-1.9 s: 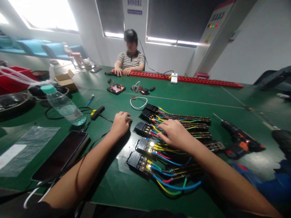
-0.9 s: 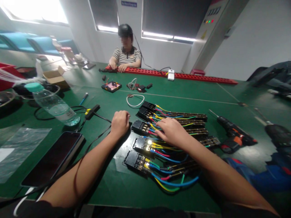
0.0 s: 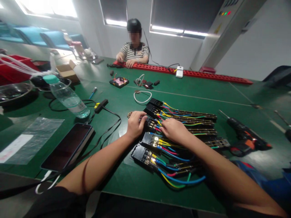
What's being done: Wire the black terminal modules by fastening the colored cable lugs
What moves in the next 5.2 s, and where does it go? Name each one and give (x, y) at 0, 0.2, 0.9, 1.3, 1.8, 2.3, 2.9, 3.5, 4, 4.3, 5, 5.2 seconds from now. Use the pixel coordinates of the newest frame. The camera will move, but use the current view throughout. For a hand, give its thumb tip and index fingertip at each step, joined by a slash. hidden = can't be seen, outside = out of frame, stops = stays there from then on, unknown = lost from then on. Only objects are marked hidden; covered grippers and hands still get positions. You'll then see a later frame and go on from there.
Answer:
small brass screw: (146, 116) (146, 115) hidden hidden hidden (148, 115) (150, 116) (151, 117) stops
left hand: (146, 116)/(146, 116) (145, 116)/(146, 114) (147, 117)/(149, 116) (148, 117)/(149, 116) (146, 115)/(148, 115) (147, 115)/(147, 113) (149, 117)/(149, 114) (150, 119)/(151, 117) stops

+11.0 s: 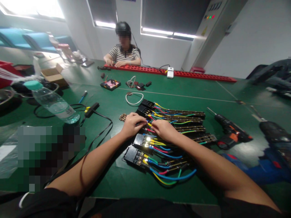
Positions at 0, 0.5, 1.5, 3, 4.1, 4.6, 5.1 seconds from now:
left hand: (146, 123)/(147, 122) (147, 123)/(147, 123) (141, 128)/(146, 121) stops

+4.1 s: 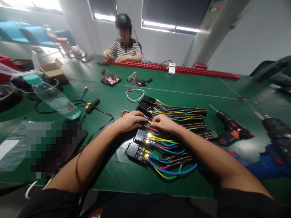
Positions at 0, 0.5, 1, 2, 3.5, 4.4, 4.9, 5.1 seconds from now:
bundle of colored cables with lugs: (153, 126) (153, 126) (153, 126) (157, 124) (162, 126) (162, 126) (155, 124) (154, 124)
right hand: (152, 124)/(154, 127) (152, 123)/(154, 126) (153, 124)/(154, 126) (160, 122)/(161, 122) (173, 127)/(173, 125) (171, 126)/(171, 125) (158, 132)/(159, 133) (158, 131)/(159, 132)

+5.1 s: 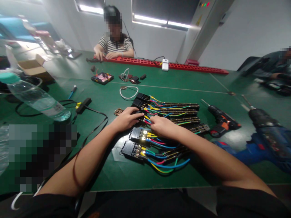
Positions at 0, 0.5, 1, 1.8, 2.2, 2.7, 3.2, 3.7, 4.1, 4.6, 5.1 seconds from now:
left hand: (138, 120)/(144, 115) (138, 120)/(144, 115) (138, 120)/(144, 115) (138, 120)/(144, 115) (138, 121)/(144, 115) (138, 120)/(144, 115) (137, 123)/(144, 116) (114, 108)/(117, 103) (114, 110)/(116, 109) (116, 110)/(115, 112) (115, 108)/(114, 110)
right hand: (154, 127)/(154, 129) (155, 126)/(156, 126) (156, 127)/(156, 127) (155, 128)/(157, 132) (159, 120)/(162, 122) (157, 127)/(160, 127) (156, 120)/(160, 122) stops

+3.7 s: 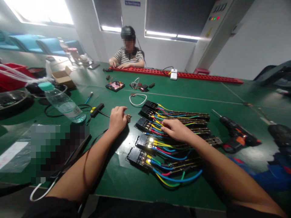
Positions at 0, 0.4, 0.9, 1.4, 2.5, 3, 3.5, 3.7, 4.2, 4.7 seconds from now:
small brass screw: hidden hidden hidden hidden (135, 116) (137, 114) (138, 115) (138, 115) (141, 116) (146, 120)
left hand: (123, 114)/(127, 109) (124, 116)/(125, 114) (125, 116)/(124, 117) (124, 114)/(123, 116) (135, 116)/(135, 116) (134, 117)/(137, 115) (136, 116)/(138, 116) (137, 117)/(138, 116) (139, 119)/(141, 116) (143, 122)/(146, 121)

